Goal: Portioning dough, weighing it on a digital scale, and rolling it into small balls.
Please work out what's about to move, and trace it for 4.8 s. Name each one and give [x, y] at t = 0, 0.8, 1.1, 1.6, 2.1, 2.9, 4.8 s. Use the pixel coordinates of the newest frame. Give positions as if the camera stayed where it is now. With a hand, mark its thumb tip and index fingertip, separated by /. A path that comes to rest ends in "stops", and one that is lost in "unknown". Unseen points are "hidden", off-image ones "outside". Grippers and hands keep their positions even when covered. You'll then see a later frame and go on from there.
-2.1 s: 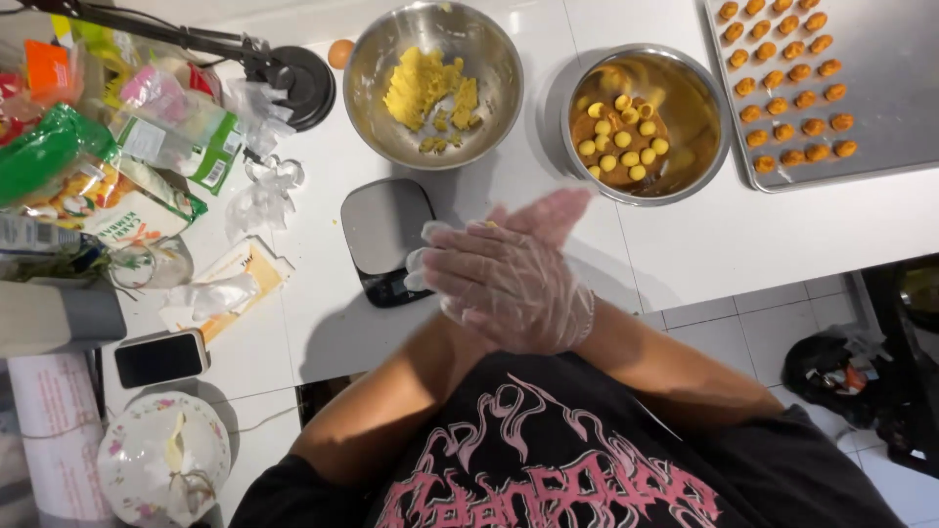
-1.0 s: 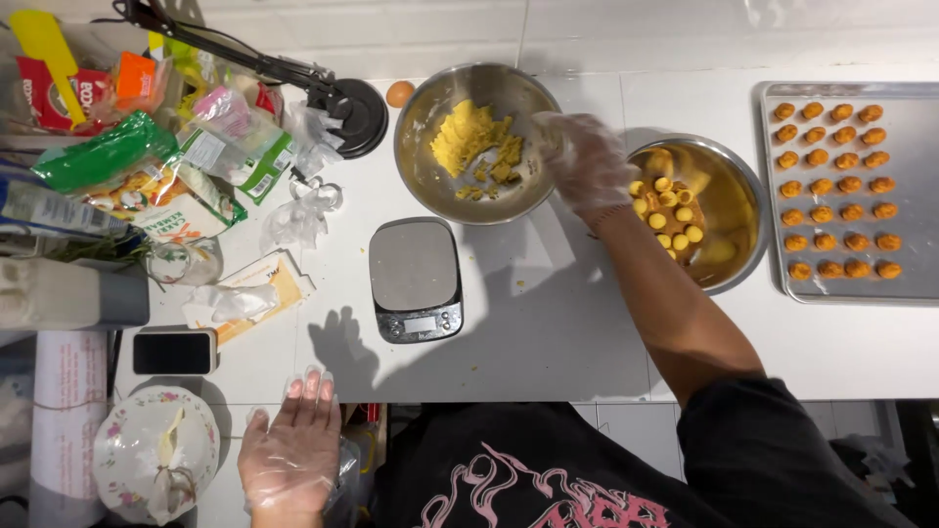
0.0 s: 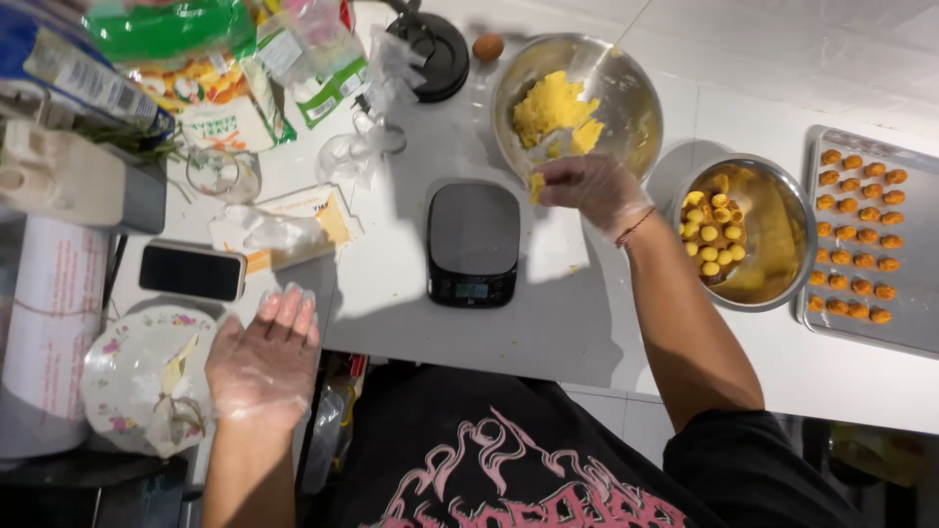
small piece of yellow dough: [537, 185] [481, 227] [481, 227] [481, 227] [479, 223] [472, 228] hidden
left hand: [230, 320]/[272, 302] [165, 340]/[212, 320] [157, 373]/[192, 363] [165, 370]/[203, 355] [159, 378]/[206, 350] [153, 379]/[200, 349] [651, 283]/[704, 306]
right hand: [541, 193]/[538, 173] [541, 168]/[544, 127] [538, 181]/[560, 163] [528, 149]/[526, 143] [480, 216]/[476, 208] [490, 229]/[469, 183] [707, 328]/[709, 250]

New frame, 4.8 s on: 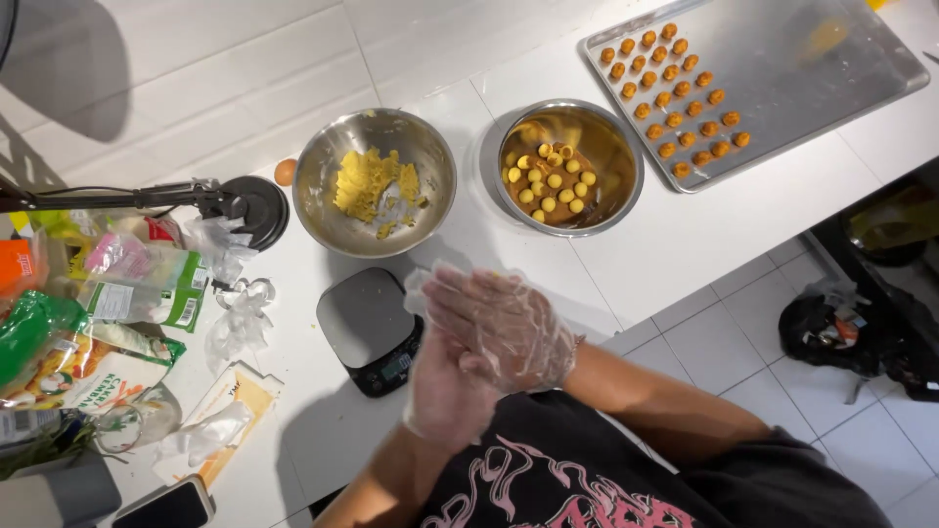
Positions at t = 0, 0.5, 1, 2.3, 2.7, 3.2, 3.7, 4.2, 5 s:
left hand: [418, 304]/[446, 302] [437, 273]/[506, 246] [441, 306]/[486, 268] [292, 467]/[307, 436] [284, 427]/[305, 399] [287, 426]/[307, 400] [266, 473]/[281, 448] outside/[241, 502] outside/[199, 512]
right hand: [503, 299]/[434, 253] [528, 270]/[494, 276] [449, 312]/[443, 316] [599, 212]/[604, 216] [599, 223]/[605, 214] [605, 220]/[611, 214] [599, 187]/[620, 190] [358, 216]/[304, 180] [341, 183]/[347, 169]

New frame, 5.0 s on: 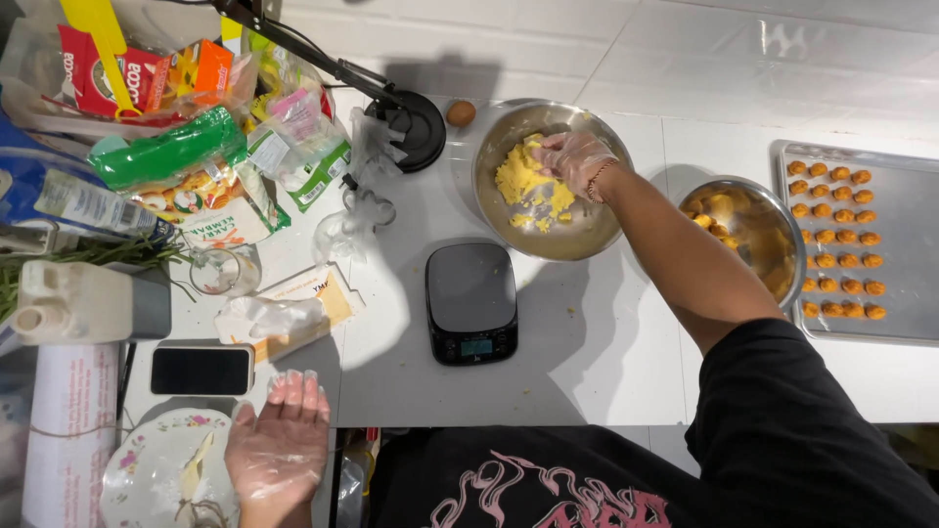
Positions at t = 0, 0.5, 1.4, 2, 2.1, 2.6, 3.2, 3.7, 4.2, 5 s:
small piece of yellow dough: hidden hidden [546, 227] [465, 298] stops
left hand: [249, 407]/[276, 397] [274, 377]/[306, 367] [263, 389]/[298, 379] [243, 405]/[279, 393] [243, 406]/[279, 394] [235, 422]/[272, 407] [217, 448]/[253, 430] [213, 463]/[246, 447] [210, 447]/[245, 431] [201, 434]/[237, 418]
right hand: [534, 161]/[539, 150] [555, 175]/[556, 174] [547, 233]/[547, 203] [550, 256]/[556, 247] [547, 260]/[553, 253] [494, 288]/[492, 280] [549, 232]/[559, 221] [553, 221]/[547, 222] [561, 198]/[565, 194] [545, 260]/[546, 251]

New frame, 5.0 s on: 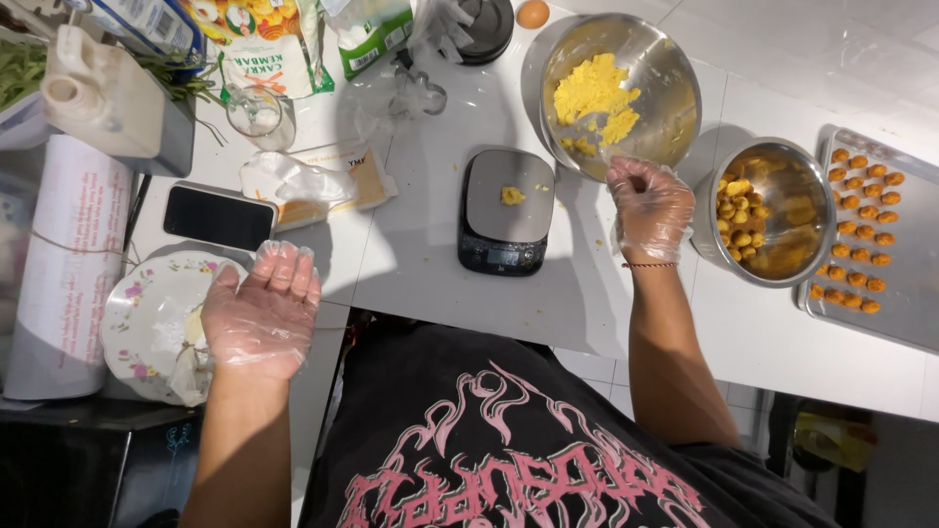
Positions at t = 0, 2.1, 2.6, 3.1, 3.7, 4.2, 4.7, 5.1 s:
steel bowl of dough balls and brown powder: [770, 213] [770, 213] [770, 213] [770, 213] [770, 213] [761, 213] [806, 253] [796, 255]
small piece of yellow dough: [512, 195] hidden hidden hidden [799, 270] hidden hidden hidden
left hand: [226, 268]/[268, 259] [898, 338]/outside [842, 329]/[837, 310] [903, 268]/outside [753, 273]/[772, 263] [719, 212]/[682, 212] [744, 215]/[747, 250] [721, 249]/[739, 270]
right hand: [604, 172]/[609, 161] [874, 427]/[841, 373] [913, 327]/[860, 305] [872, 305]/[828, 308] [846, 242]/[827, 257] [801, 232]/[810, 225] [850, 286]/[855, 264] [843, 300]/[854, 274]

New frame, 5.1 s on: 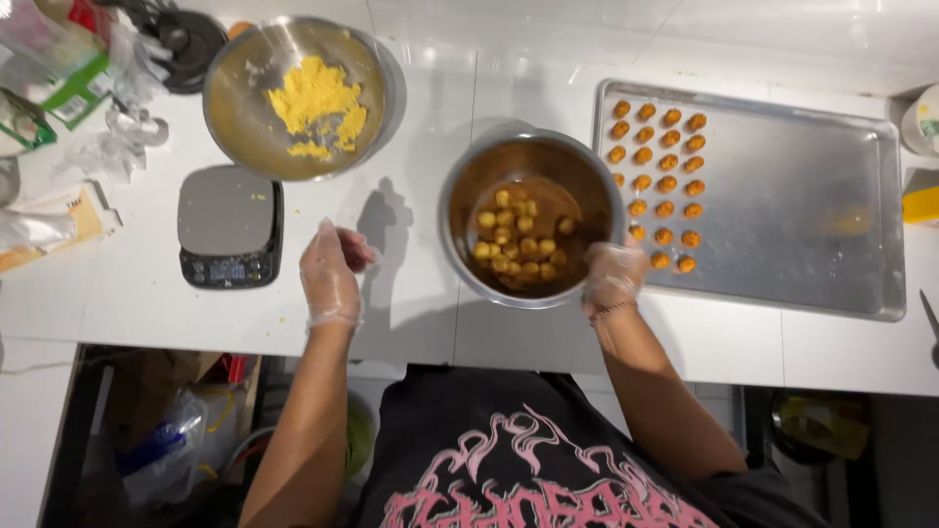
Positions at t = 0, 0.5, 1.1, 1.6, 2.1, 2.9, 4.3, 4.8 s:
steel bowl of dough balls and brown powder: [533, 220] [556, 256] [560, 243] [555, 260] [535, 267] [540, 276] [564, 284] [557, 250]
left hand: [327, 224]/[365, 244] [310, 240]/[344, 255] [353, 240]/[374, 227] [378, 228]/[398, 219] [433, 232]/[442, 251] [435, 243]/[441, 278] [443, 243]/[448, 285] [358, 190]/[406, 214]
right hand: [584, 262]/[601, 231] [595, 287]/[619, 259] [602, 289]/[635, 260] [609, 281]/[636, 256] [602, 296]/[601, 280] [605, 321]/[613, 295] [635, 325]/[649, 293] [624, 282]/[638, 255]

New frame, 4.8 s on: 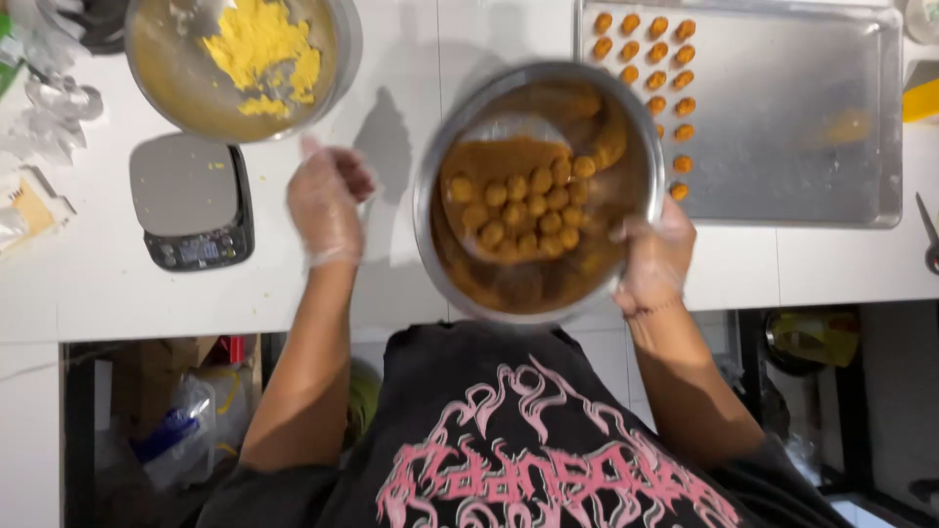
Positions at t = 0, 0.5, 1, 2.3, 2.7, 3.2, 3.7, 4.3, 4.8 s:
steel bowl of dough balls and brown powder: [538, 194] [518, 237] [533, 235] [532, 237] [539, 228] [531, 230] [591, 179] [538, 218] [539, 227]
left hand: [313, 151]/[371, 173] [328, 190]/[371, 208] [415, 213]/[422, 226] [429, 223]/[441, 250] [427, 220]/[443, 250] [410, 213]/[429, 251] [354, 206]/[381, 223] [357, 213]/[378, 226] [355, 225]/[375, 234]
right hand: [611, 219]/[624, 188] [588, 254]/[612, 212] [586, 277]/[616, 241] [602, 285]/[606, 258] [608, 275]/[615, 257] [605, 273]/[612, 248] [629, 256]/[650, 217] [601, 274]/[641, 241] [598, 278]/[629, 244]

